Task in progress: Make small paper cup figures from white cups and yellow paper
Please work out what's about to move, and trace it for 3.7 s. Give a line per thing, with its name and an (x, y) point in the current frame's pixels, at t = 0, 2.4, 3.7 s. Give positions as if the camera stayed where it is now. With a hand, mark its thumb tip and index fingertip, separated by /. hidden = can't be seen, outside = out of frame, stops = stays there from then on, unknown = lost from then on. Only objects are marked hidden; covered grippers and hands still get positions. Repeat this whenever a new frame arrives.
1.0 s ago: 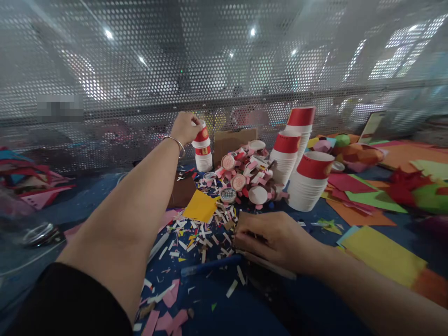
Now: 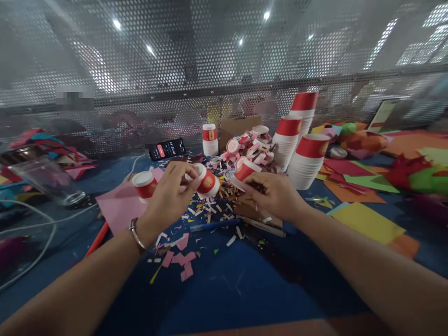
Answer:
red and white paper cup: (206, 181) (205, 193) (189, 185)
red and white paper cup: (245, 174) (237, 193) (234, 189)
left hand: (200, 177)/(196, 177) (206, 201)/(195, 179) (193, 194)/(183, 174)

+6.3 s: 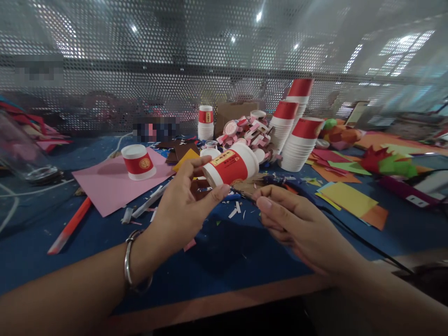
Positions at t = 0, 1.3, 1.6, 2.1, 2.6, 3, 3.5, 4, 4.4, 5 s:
red and white paper cup: (231, 168) (236, 180) (244, 185) (245, 180) (247, 179) (249, 182) (251, 181) (254, 181) (256, 180) (259, 183)
left hand: (232, 186)/(218, 164) (238, 198)/(220, 180) (241, 204)/(228, 182) (247, 199)/(228, 182) (249, 201)/(228, 185) (252, 199)/(230, 188) (243, 188)/(244, 187) (249, 194)/(252, 183) (251, 194)/(247, 173) (252, 206)/(242, 172)
right hand: (256, 196)/(255, 208) (256, 196)/(251, 219) (254, 196)/(250, 218) (252, 195)/(250, 218) (254, 194)/(257, 222) (254, 195)/(259, 223) (253, 198)/(259, 225) (258, 203)/(261, 231) (259, 201)/(264, 230) (262, 204)/(264, 232)

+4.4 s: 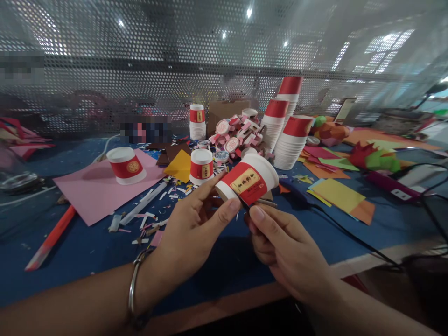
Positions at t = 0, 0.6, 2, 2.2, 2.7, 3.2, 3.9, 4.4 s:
left hand: (242, 198)/(238, 176) (243, 210)/(233, 175) (242, 205)/(232, 170) (243, 206)/(234, 171) (247, 206)/(241, 177) (240, 199)/(242, 193) (245, 208)/(233, 177) (238, 210)/(238, 175)

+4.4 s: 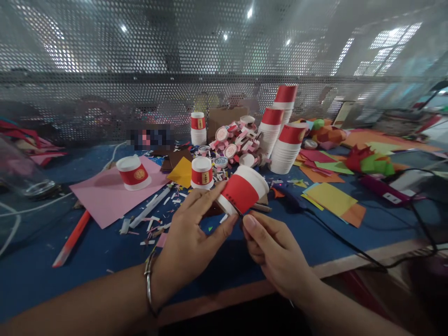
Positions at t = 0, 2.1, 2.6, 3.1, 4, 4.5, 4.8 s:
red and white paper cup: (242, 192) (208, 195) (224, 207) (242, 220) (199, 174) (194, 167) (190, 164)
red and white paper cup: (202, 174) (202, 174) (197, 174) (196, 173) (193, 148) stops
small dark scissors: (242, 217) (231, 149) (216, 159) (212, 155) (210, 155) (203, 173) (205, 181)
left hand: (234, 216)/(233, 185) (199, 202)/(201, 190) unknown
right hand: (245, 214)/(252, 240) (228, 148)/(228, 168) (206, 164)/(215, 167) (209, 160)/(218, 163) (210, 152)/(215, 172) (207, 169)/(213, 192) (206, 173)/(211, 198)

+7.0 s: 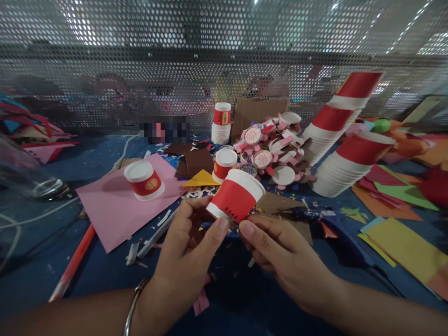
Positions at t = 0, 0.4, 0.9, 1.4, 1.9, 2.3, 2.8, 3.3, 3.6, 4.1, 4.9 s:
red and white paper cup: (235, 197) (235, 195) (234, 195) (236, 196) (235, 194) (236, 195) (232, 192) (229, 189) (238, 195) stops
left hand: (228, 214)/(218, 204) (229, 214)/(214, 198) (229, 217)/(213, 194) (232, 220)/(214, 195) (226, 209)/(218, 198) (228, 213)/(222, 199) (230, 213)/(217, 192) (229, 215)/(212, 189) (234, 226)/(218, 197) (230, 212)/(222, 198) (237, 222)/(220, 198)

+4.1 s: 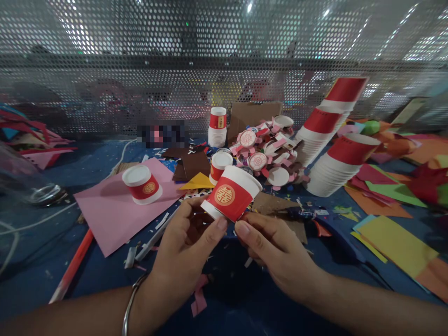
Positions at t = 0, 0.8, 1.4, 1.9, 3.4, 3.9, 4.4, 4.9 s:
left hand: (226, 213)/(218, 200) (232, 223)/(216, 200) (227, 221)/(216, 188) (228, 222)/(217, 190) (224, 218)/(217, 198) (230, 225)/(213, 203) stops
right hand: (234, 224)/(243, 247) (232, 228)/(249, 250) (235, 222)/(248, 246) (237, 219)/(243, 244) (235, 218)/(252, 244) (231, 228)/(245, 248) stops

